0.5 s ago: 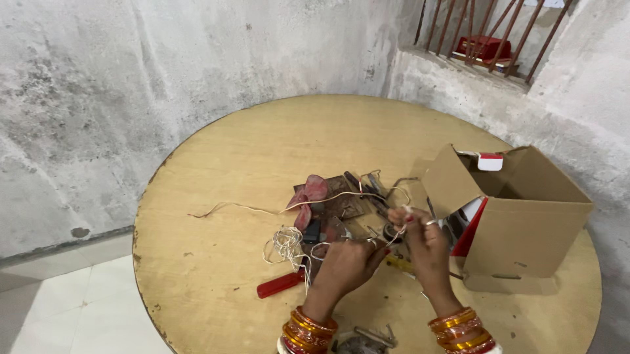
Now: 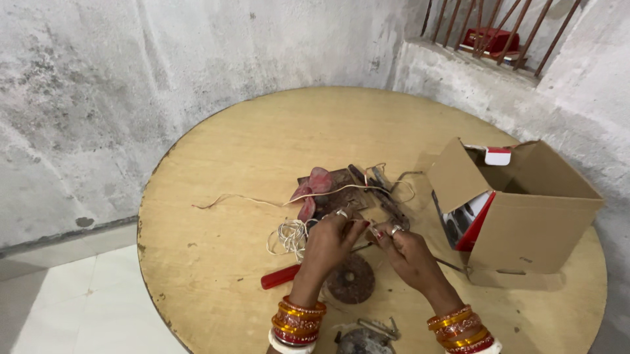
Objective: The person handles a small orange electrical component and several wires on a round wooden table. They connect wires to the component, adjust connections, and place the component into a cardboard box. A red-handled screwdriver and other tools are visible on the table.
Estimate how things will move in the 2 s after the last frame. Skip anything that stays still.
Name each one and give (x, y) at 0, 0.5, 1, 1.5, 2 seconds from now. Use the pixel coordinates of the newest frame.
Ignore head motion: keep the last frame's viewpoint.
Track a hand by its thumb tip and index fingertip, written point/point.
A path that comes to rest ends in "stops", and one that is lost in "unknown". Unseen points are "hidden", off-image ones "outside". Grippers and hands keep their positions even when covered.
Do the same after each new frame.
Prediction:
small coil of white wire: (375, 230) (398, 225) (385, 227) (370, 233) (402, 220)
left hand: (365, 223)/(356, 220) (382, 236)/(372, 238) (383, 244)/(378, 243) (361, 220)/(355, 229) (387, 242)/(378, 245)
right hand: (378, 235)/(370, 231) (416, 217)/(403, 215) (392, 226)/(385, 219) (380, 237)/(371, 246) (419, 213)/(406, 210)

